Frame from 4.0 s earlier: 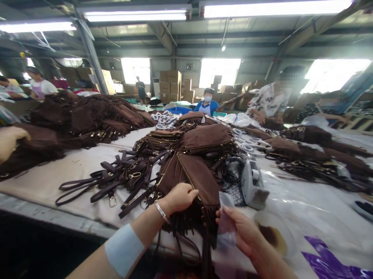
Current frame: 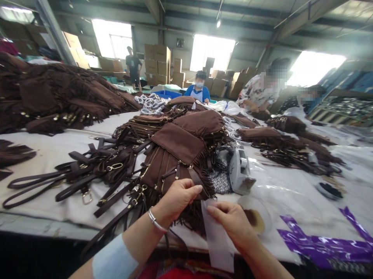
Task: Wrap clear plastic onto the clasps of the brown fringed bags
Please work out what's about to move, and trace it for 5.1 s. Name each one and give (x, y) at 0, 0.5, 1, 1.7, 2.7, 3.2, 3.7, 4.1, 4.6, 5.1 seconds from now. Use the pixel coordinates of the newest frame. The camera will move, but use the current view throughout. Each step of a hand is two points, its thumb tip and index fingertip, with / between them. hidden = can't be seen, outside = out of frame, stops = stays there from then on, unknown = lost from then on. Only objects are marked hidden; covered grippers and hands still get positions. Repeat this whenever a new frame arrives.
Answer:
brown fringed bag with wrist strap: (179, 143) (180, 143) (178, 144) (171, 152) (170, 155) (169, 154) (168, 151) stops
long clear plastic sleeve: (217, 235) (211, 236) (217, 242) (199, 209) (198, 216) (192, 217) (185, 222) (172, 217) (167, 227) (167, 222)
left hand: (202, 186)/(196, 194) (202, 191)/(201, 197) (192, 172)/(196, 179) (192, 170)/(200, 175) (180, 179)/(185, 183) (190, 195)/(191, 199) (189, 202)/(190, 203) (174, 253)/(180, 244) (166, 226)/(173, 235) (175, 192)/(181, 195)
right hand: (208, 209)/(209, 217) (205, 205)/(203, 208) (208, 215)/(210, 224) (192, 178)/(192, 186) (181, 177)/(183, 187) (176, 174)/(179, 182) (175, 171)/(180, 175) (180, 165)/(184, 169) (179, 166)/(182, 169) (176, 168)/(179, 171)

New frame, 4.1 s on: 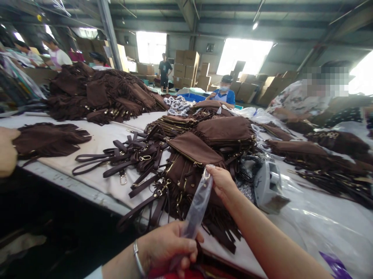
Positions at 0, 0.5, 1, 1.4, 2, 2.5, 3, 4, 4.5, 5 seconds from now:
long clear plastic sleeve: (195, 213) (191, 221) (190, 216) (192, 218) (187, 215) (181, 224) (178, 231) (197, 191) stops
left hand: (198, 246)/(202, 241) (193, 219)/(197, 230) (200, 191)/(205, 195) (204, 188)/(203, 189) (198, 181)/(201, 189) (196, 184)/(196, 197) (195, 187)/(194, 196) (204, 189)/(203, 195) (204, 190)/(201, 196) (197, 191)/(198, 204)
right hand: (205, 166)/(209, 170) (204, 166)/(207, 170) (202, 168)/(204, 172) (200, 169)/(202, 173) (205, 169)/(204, 173) (197, 187)/(198, 190) (193, 189)/(196, 190) (283, 187)/(283, 191) (284, 202)/(280, 206) (279, 206)/(277, 210)

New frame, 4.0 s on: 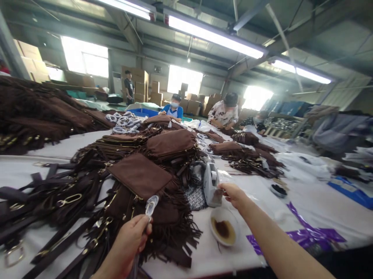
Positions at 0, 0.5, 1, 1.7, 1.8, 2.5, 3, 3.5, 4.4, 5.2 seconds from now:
brown fringed bag with wrist strap: (141, 175) (141, 175) (137, 180) (132, 183) (132, 183) (132, 183) (136, 183) stops
long clear plastic sleeve: (145, 221) (145, 220) (142, 223) (139, 220) (138, 221) (134, 228) outside outside outside outside
strip of clear tape: hidden (219, 193) (218, 199) (139, 222) (138, 223) (132, 231) (141, 234) (141, 238) (149, 234) (150, 236)
left hand: (152, 216)/(153, 222) (152, 216)/(152, 224) (144, 222)/(146, 237) (137, 231)/(141, 239) (137, 232)/(141, 239) (132, 238)/(137, 232) (137, 230)/(137, 234) (138, 232)/(137, 235) (145, 230)/(144, 240) (143, 234)/(147, 239)
right hand: (219, 184)/(219, 187) (220, 197)/(220, 201) (218, 201)/(218, 205) (140, 225)/(145, 232) (140, 227)/(144, 232) (134, 231)/(142, 233) (149, 230)/(148, 229) (144, 236)/(146, 236) (148, 235)/(148, 239) (147, 238)/(149, 240)

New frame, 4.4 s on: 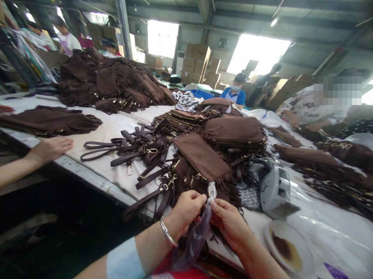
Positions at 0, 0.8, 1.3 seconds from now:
long clear plastic sleeve: (199, 231) (203, 232) (207, 232)
left hand: (206, 196)/(204, 203) (205, 199)/(207, 204) (215, 211)/(222, 211)

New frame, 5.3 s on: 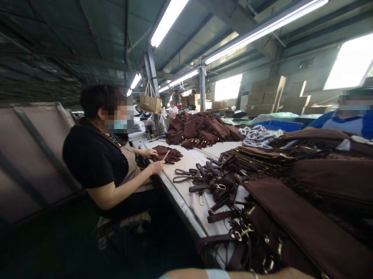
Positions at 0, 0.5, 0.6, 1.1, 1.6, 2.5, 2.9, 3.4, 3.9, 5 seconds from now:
brown fringed bag with wrist strap: hidden hidden hidden (306, 217) (309, 214) (308, 206) (313, 206) (318, 214) (302, 213) (310, 215)

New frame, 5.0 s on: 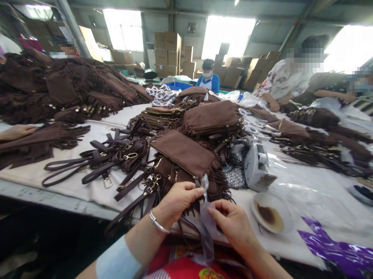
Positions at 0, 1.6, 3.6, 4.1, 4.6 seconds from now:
small clear plastic piece: (209, 219) (195, 190) (193, 181) stops
left hand: (206, 189)/(199, 199) (195, 181)/(194, 192) (198, 184)/(192, 190) (201, 184)/(196, 191) (199, 184)/(195, 191)
right hand: (209, 209)/(209, 213) (196, 187)/(198, 195) (217, 193)/(212, 186) (272, 168)/(269, 172) (271, 181)/(268, 183)

